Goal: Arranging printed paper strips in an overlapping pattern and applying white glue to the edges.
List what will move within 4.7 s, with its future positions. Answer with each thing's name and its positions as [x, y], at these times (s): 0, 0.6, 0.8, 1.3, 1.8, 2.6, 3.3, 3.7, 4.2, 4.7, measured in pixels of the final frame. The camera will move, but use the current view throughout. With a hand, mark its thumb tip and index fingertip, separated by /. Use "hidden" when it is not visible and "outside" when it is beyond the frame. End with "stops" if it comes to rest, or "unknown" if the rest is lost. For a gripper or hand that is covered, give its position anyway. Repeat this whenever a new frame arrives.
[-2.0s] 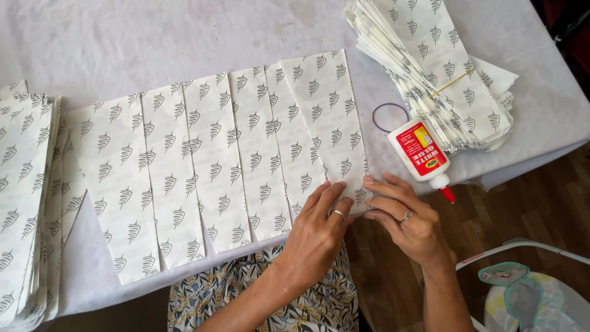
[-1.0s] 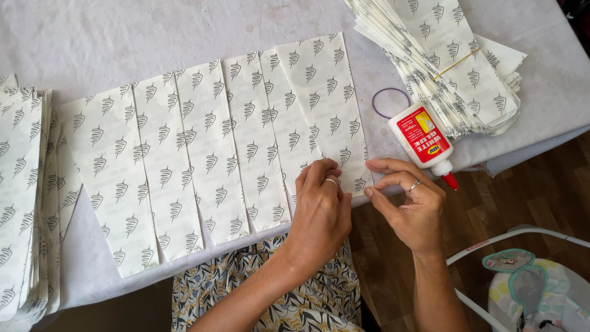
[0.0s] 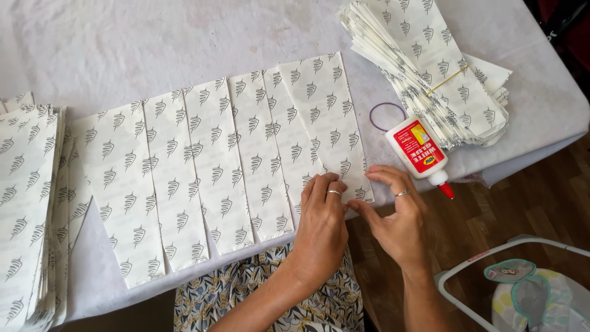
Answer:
left hand: [333, 206]/[345, 191] [310, 227]/[308, 215] [310, 226]/[304, 216] [295, 226]/[306, 217] [303, 215]/[302, 219] [316, 208]/[301, 199] [281, 237]/[297, 222] [264, 244]/[257, 229] [258, 240]/[257, 236] [262, 231]/[259, 241]
right hand: [352, 198]/[369, 176] [330, 222]/[326, 208] [331, 216]/[325, 211] [331, 215]/[327, 212] [326, 205]/[328, 209] [327, 198]/[323, 198] [343, 198]/[321, 197] [285, 234]/[280, 222] [292, 227]/[286, 224] [285, 219]/[290, 223]

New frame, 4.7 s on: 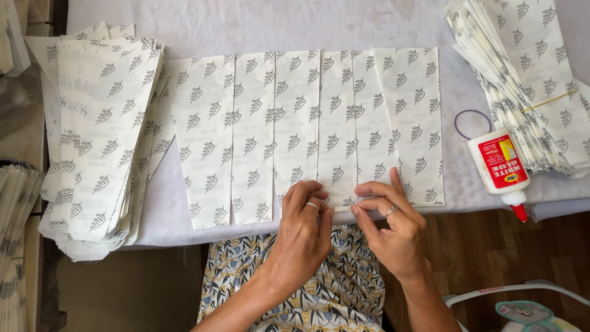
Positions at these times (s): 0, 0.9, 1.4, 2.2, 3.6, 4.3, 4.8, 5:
left hand: [329, 208]/[324, 217] [329, 209]/[330, 194] [311, 221]/[333, 209] [276, 223]/[274, 215] [303, 209]/[285, 193] [243, 231]/[236, 217] [225, 229]/[222, 224] [224, 228]/[221, 222]
right hand: [355, 202]/[359, 207] [359, 199]/[359, 199] [364, 196]/[357, 192] [303, 226]/[305, 210] [311, 205]/[310, 201] [264, 227]/[260, 211] [258, 222]/[254, 217] [257, 225]/[256, 218]

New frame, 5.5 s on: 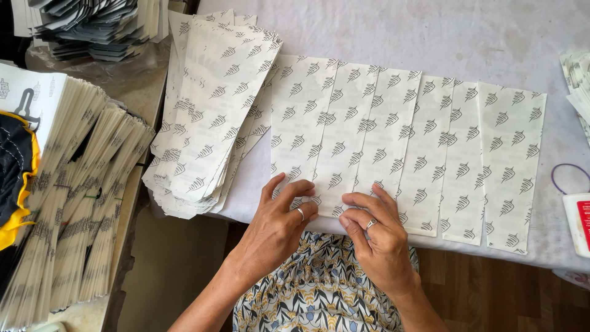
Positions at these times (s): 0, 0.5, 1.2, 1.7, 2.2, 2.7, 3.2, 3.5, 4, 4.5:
left hand: [313, 211]/[315, 211] [317, 210]/[314, 207] [314, 211]/[320, 198] [308, 211]/[316, 198] [275, 219]/[278, 203] [268, 213]/[271, 210] [272, 207]/[272, 206] [275, 204]/[269, 206] [272, 206]/[266, 199] [276, 205]/[258, 191]
right hand: [344, 216]/[343, 217] [336, 209]/[340, 205] [346, 208]/[342, 202] [345, 210]/[340, 202] [294, 221]/[295, 207] [295, 215]/[294, 207] [296, 210]/[299, 210] [295, 205]/[298, 211] [285, 202]/[294, 202] [296, 205]/[300, 204]

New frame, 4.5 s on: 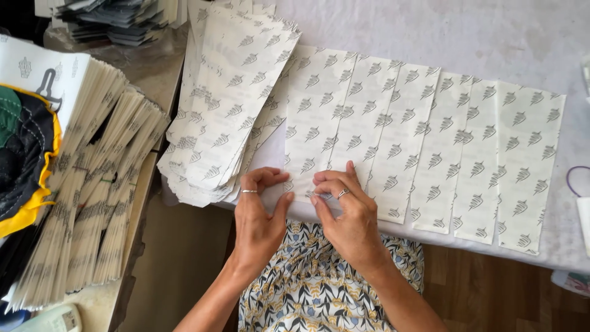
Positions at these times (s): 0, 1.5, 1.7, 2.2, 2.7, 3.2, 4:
batch of six printed paper sleeves: [418, 146] [423, 146] [425, 145] [416, 136] [429, 135] stops
left hand: [291, 195]/[274, 180] [337, 167]/[303, 129] [366, 169]/[332, 130] [384, 133]/[351, 97] [411, 174]/[396, 118] [398, 232]/[406, 222] [357, 205]/[348, 176]
right hand: [310, 196]/[315, 195] [512, 201]/[562, 184] [482, 188]/[528, 169] [456, 146]/[502, 122] [490, 174]/[527, 147] [415, 232]/[425, 231] [508, 205]/[520, 186]

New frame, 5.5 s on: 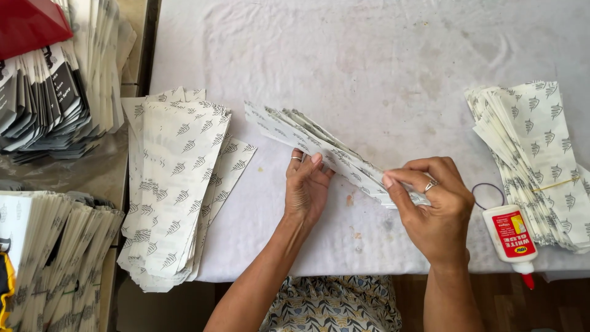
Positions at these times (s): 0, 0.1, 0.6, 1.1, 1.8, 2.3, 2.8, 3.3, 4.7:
batch of six printed paper sleeves: [332, 157] [332, 153] [342, 166] [357, 177] [380, 196] [379, 197] [368, 199] [360, 199] [315, 242]
left hand: [320, 155]/[309, 141] [322, 157]/[311, 141] [347, 174]/[332, 143] [308, 185]/[289, 150] [321, 194]/[311, 158] [321, 197]/[312, 160] [324, 203]/[315, 160] [320, 196]/[316, 163] [427, 307]/[390, 320]
right hand: [388, 174]/[388, 174] [393, 180]/[394, 180] [372, 202]/[418, 168] [415, 195]/[435, 189] [463, 213]/[468, 209] [459, 239]/[474, 232] [449, 232]/[471, 210] [447, 225]/[452, 199] [419, 313]/[434, 297]

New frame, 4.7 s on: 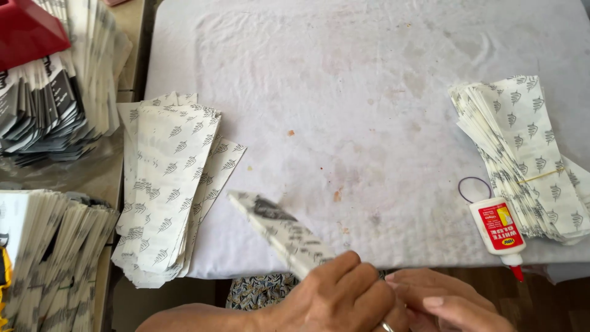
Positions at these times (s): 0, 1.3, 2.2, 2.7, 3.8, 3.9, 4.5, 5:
batch of six printed paper sleeves: [293, 242] hidden [401, 56] [399, 47] [428, 94] stops
large loose pile of printed paper sleeves: [169, 187] [170, 180] [220, 182] [220, 181] [239, 183] [238, 186] [232, 188] [232, 188]
tapered printed paper sleeve: hidden hidden [328, 168] [327, 167] [394, 183] [399, 187] [403, 190] [403, 191]
tapered printed paper sleeve: hidden hidden hidden hidden [322, 166] [317, 170] [316, 182] [316, 182]
left hand: [401, 303]/[368, 317] [196, 196]/[140, 182] [343, 208]/[316, 171] [342, 209]/[314, 172] [364, 208]/[359, 174] [359, 213]/[355, 179] [410, 270]/[408, 260] [408, 258]/[406, 258]

